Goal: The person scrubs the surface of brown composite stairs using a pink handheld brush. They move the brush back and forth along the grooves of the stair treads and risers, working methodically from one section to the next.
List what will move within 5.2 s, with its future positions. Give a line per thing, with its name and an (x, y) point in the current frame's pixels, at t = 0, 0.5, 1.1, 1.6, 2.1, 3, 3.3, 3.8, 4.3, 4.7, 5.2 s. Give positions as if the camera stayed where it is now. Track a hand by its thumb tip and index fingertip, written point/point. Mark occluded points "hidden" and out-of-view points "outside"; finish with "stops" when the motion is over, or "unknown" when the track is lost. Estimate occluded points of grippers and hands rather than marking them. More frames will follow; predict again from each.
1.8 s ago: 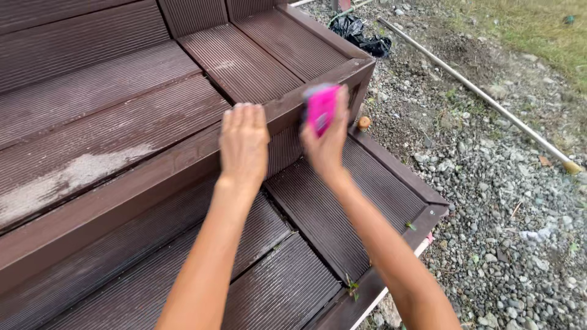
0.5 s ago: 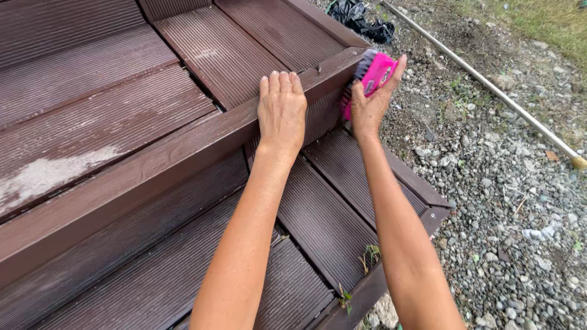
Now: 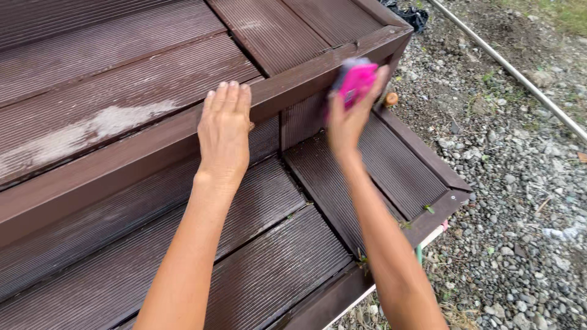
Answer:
pink scrub brush: (354, 85) (329, 90) (204, 141) (181, 152) (160, 160) (138, 166) (182, 146) (161, 157) (128, 180) (165, 160) (159, 163)
left hand: (247, 110)/(247, 82) (255, 105)/(255, 77) (151, 151)/(143, 120) (140, 145)/(136, 119) (119, 148)/(117, 123) (110, 162)/(91, 135) (87, 187)/(61, 158) (47, 205)/(12, 180) outside (6, 225)/outside (4, 226)/outside
right hand: (337, 96)/(393, 67) (306, 105)/(353, 79) (208, 153)/(224, 128) (200, 169)/(185, 154) (175, 177)/(166, 153) (149, 179)/(148, 154) (176, 160)/(194, 139) (155, 177)/(175, 147) (133, 193)/(131, 179) (160, 162)/(178, 143) (155, 174)/(179, 152)

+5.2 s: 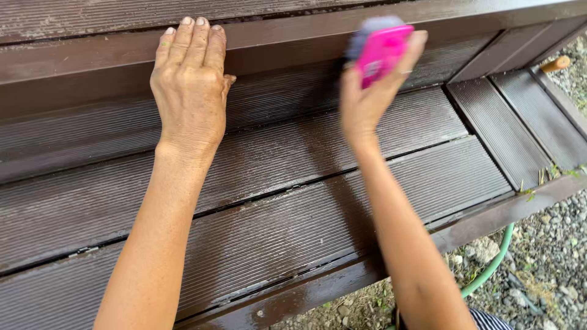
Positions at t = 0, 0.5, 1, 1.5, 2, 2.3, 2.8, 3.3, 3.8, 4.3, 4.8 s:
pink scrub brush: (380, 51) (350, 50) (399, 38) (470, 29) (512, 28) (584, 27) (549, 58) (481, 58) (472, 56) (472, 70) (474, 72)
left hand: (226, 72)/(217, 36) (218, 77)/(207, 35) (316, 52)/(315, 19) (389, 49)/(401, 10) (389, 53)/(397, 16) (404, 52)/(413, 13) (408, 54)/(408, 22) (392, 56)/(394, 21) (393, 57)/(398, 26) (386, 51)/(384, 38) (497, 21)/(497, 19)
right hand: (356, 66)/(423, 40) (333, 76)/(381, 43) (382, 67)/(431, 26) (446, 57)/(508, 19) (485, 58)/(542, 25) (553, 35)/outside (557, 44)/outside (465, 72)/(517, 47) (451, 75)/(501, 47) (473, 67)/(517, 73) (472, 52)/(500, 73)

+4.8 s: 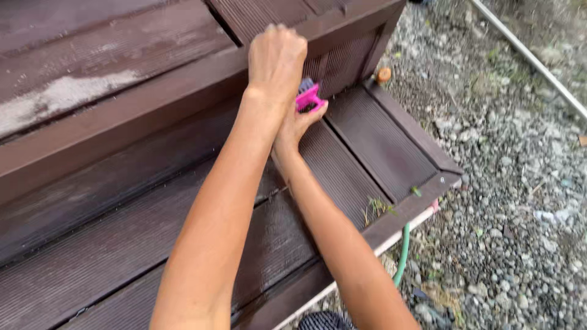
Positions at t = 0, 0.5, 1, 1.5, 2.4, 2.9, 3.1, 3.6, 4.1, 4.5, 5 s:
pink scrub brush: (304, 97) (314, 90) (324, 69) (331, 65) (365, 57) (337, 80) (327, 92) (317, 81) (335, 64) (405, 31) (393, 38)
left hand: (293, 49)/(292, 47) (294, 50)/(293, 47) (294, 51)/(295, 47) (293, 50)/(295, 50) (291, 53)/(291, 49) (292, 51)/(291, 49) (292, 56)/(291, 52) (296, 53)/(295, 49) (296, 52)/(295, 34) stops
right hand: (288, 81)/(333, 90) (299, 82)/(332, 101) (313, 70)/(353, 76) (323, 63)/(369, 62) (361, 48)/(414, 43) (344, 61)/(386, 71) (329, 80)/(363, 88) (295, 86)/(341, 90) (316, 69)/(377, 58) (397, 25)/outside (384, 28)/(447, 11)

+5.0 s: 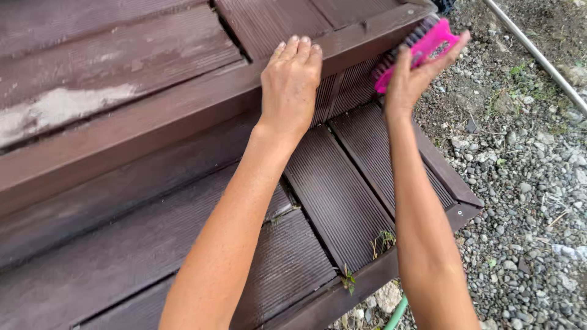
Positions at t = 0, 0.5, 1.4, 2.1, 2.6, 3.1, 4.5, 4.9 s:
pink scrub brush: (415, 53) (336, 71) (263, 106) (180, 136) (129, 157) (77, 182) (40, 192) (290, 90)
left hand: (311, 65)/(316, 46) (220, 106)/(221, 78) (102, 147)/(90, 112) (16, 189)/outside outside outside outside (124, 145)/(106, 121)
right hand: (407, 42)/(478, 29) (315, 85)/(370, 64) (247, 111)/(288, 99) (171, 149)/(200, 137) (118, 163)/(145, 156) (103, 187)/(41, 182) (80, 203)/(41, 227) (280, 112)/(295, 64)

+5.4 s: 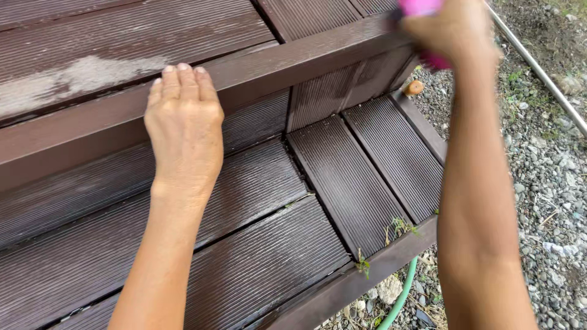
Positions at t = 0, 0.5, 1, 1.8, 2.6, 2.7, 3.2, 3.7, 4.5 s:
pink scrub brush: (422, 23) (453, 45) (444, 32) (379, 79) (319, 98) (295, 110) (309, 103) (375, 57) (399, 39)
left hand: (198, 95)/(196, 69) (208, 107)/(193, 77) (214, 105)/(192, 82) (210, 102)/(191, 82) (206, 102)/(190, 79) (206, 103)/(191, 79) (209, 99)/(195, 75) (208, 101)/(194, 78) (198, 102)/(188, 75)
right hand: (400, 31)/outside (410, 23)/(428, 32) (415, 36)/(464, 11) (375, 75)/(409, 80) (312, 97)/(363, 93) (296, 101)/(355, 97) (296, 103)/(352, 96) (348, 72)/(403, 44) (377, 39)/(398, 16)

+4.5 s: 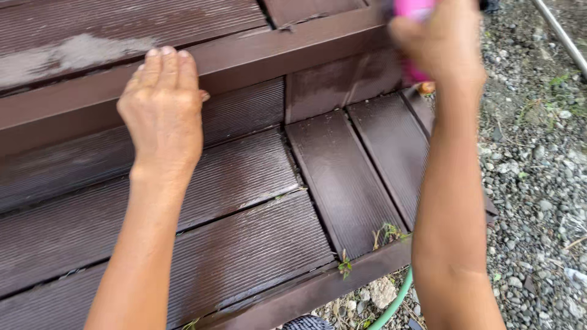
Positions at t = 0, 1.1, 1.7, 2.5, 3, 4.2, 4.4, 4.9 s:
pink scrub brush: (415, 32) (207, 77) (22, 131) outside outside outside outside outside
left hand: (193, 87)/(181, 60) (9, 140)/outside outside outside outside outside outside outside
right hand: (389, 30)/(415, 5) (203, 101)/(212, 78) (54, 140)/(8, 156) outside outside outside outside outside

